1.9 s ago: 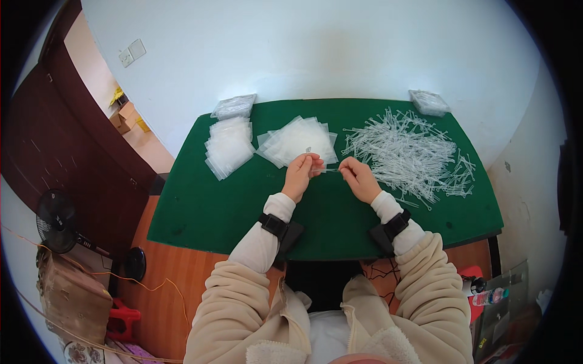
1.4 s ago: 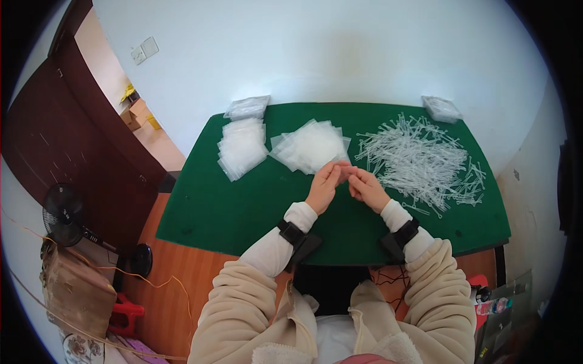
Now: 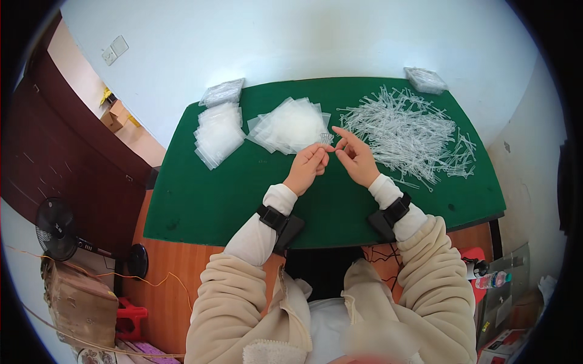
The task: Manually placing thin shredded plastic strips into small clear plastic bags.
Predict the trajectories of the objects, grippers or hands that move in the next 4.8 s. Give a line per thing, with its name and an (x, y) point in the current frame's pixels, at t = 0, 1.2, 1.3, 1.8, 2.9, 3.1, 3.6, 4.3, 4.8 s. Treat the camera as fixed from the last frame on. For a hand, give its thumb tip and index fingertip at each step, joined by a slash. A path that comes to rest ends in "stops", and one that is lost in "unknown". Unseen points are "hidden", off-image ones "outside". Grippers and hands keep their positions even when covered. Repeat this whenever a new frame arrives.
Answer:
bunch of clear plastic strips: (325, 142) (313, 139) (314, 138) (311, 140) (329, 151) (333, 152) (333, 158) (317, 139) (309, 138)
thin clear plastic strip: hidden (358, 149) (358, 149) (363, 154) (334, 149) hidden hidden hidden hidden
left hand: (323, 148)/(333, 151) (311, 143)/(320, 144) (311, 143)/(321, 144) (313, 144)/(322, 145) (329, 156)/(336, 160) (332, 161)/(340, 165) (334, 168)/(340, 168) (318, 148)/(324, 153) (309, 147)/(316, 149)
right hand: (340, 153)/(336, 132) (363, 147)/(360, 147) (362, 147)/(360, 147) (371, 146)/(369, 148) (339, 152)/(339, 137) (339, 151)/(338, 136) (337, 154)/(334, 146) (352, 146)/(346, 139) (362, 159)/(359, 160)

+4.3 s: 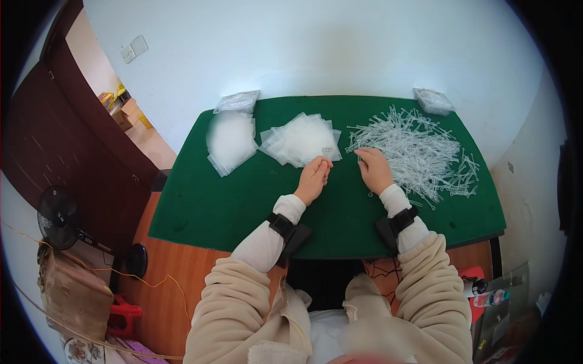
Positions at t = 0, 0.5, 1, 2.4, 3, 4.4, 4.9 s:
bunch of clear plastic strips: (326, 155) (318, 153) (326, 156) (337, 165) (342, 170) (315, 148) (329, 155)
thin clear plastic strip: hidden hidden (375, 186) (344, 166) (344, 169) hidden hidden
left hand: (327, 163)/(332, 168) (318, 162)/(324, 164) (325, 161)/(332, 165) (334, 171)/(340, 175) (340, 180)/(346, 182) (316, 155)/(324, 162) (328, 162)/(332, 172)
right hand: (359, 163)/(354, 157) (368, 177)/(364, 177) (370, 171)/(368, 172) (347, 168)/(347, 167) (349, 166)/(348, 161) (351, 163)/(349, 160) (348, 170)/(345, 146)

